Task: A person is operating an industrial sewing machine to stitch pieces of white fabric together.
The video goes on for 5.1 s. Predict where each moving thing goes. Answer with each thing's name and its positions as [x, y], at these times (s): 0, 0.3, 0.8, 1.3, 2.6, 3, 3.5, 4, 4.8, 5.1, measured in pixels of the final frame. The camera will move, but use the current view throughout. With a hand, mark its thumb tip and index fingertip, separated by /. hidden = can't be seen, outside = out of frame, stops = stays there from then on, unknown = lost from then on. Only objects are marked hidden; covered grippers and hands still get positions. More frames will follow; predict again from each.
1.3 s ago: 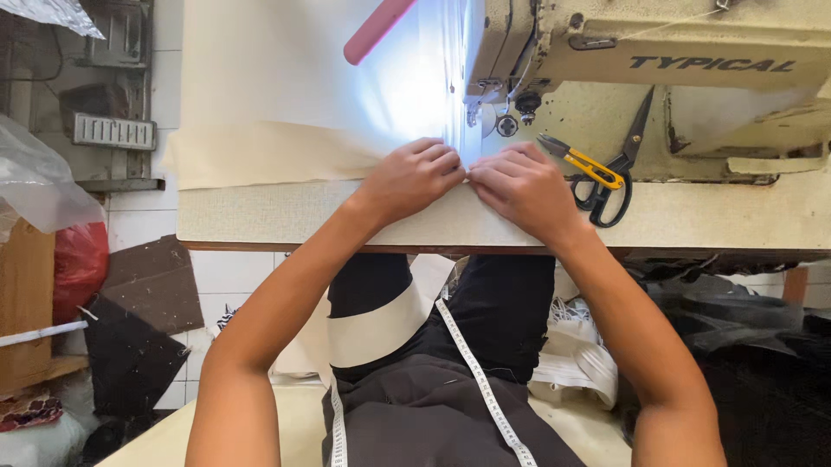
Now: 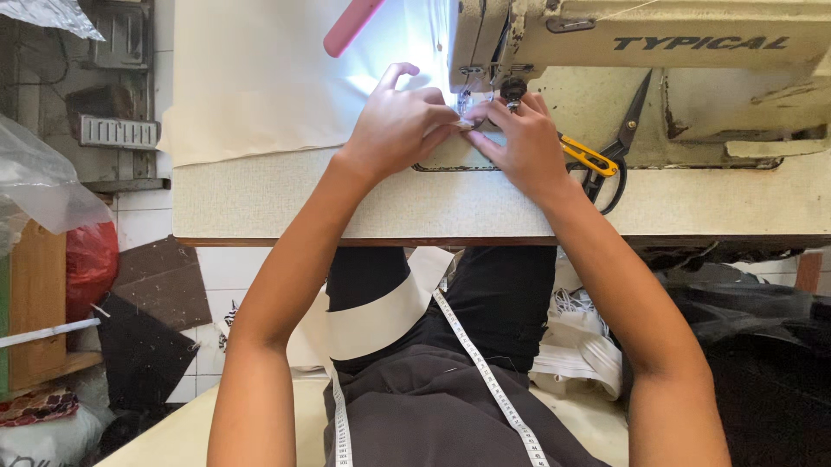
white fabric piece: [305, 71] [302, 71] [300, 75] [301, 71] [306, 64] [300, 75] [295, 22] [297, 21] [296, 26] [301, 21]
yellow thread snips: [584, 154] [584, 154] [584, 154] [584, 154] [584, 154] [584, 154] [584, 154] [584, 154] [584, 154] [570, 142]
left hand: [462, 123]/[454, 124] [447, 127]/[444, 136] [447, 116]/[444, 131] [435, 126]/[449, 130] [446, 139]/[452, 135] [446, 143]/[452, 132] [443, 151]/[453, 130] [440, 147]/[452, 124] [443, 144]/[456, 116] [450, 128]/[455, 113]
right hand: [462, 135]/[470, 112] [463, 134]/[464, 127] [472, 123]/[467, 126] [494, 133]/[466, 125] [484, 137]/[470, 133] [483, 137]/[471, 133] [481, 140]/[472, 132] [483, 138]/[471, 126] [624, 111]/[597, 99] [557, 149]/[573, 117]

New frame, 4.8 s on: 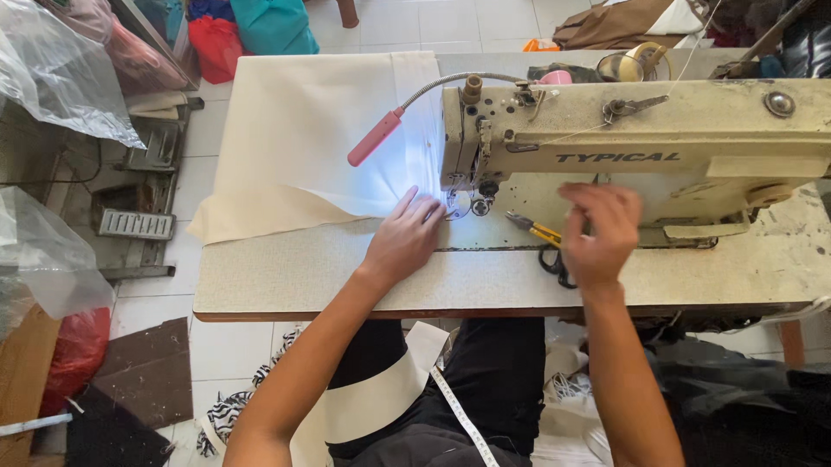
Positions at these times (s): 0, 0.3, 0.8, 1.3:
yellow thread snips: [543, 232] [540, 225] [489, 204] [474, 197]
left hand: [437, 229]/[447, 207] [443, 216]/[447, 204] [439, 211]/[444, 207] [436, 210]/[443, 207]
right hand: [576, 201]/[554, 193] [531, 231]/[540, 207] [486, 202]/[508, 206] [470, 193]/[493, 202]

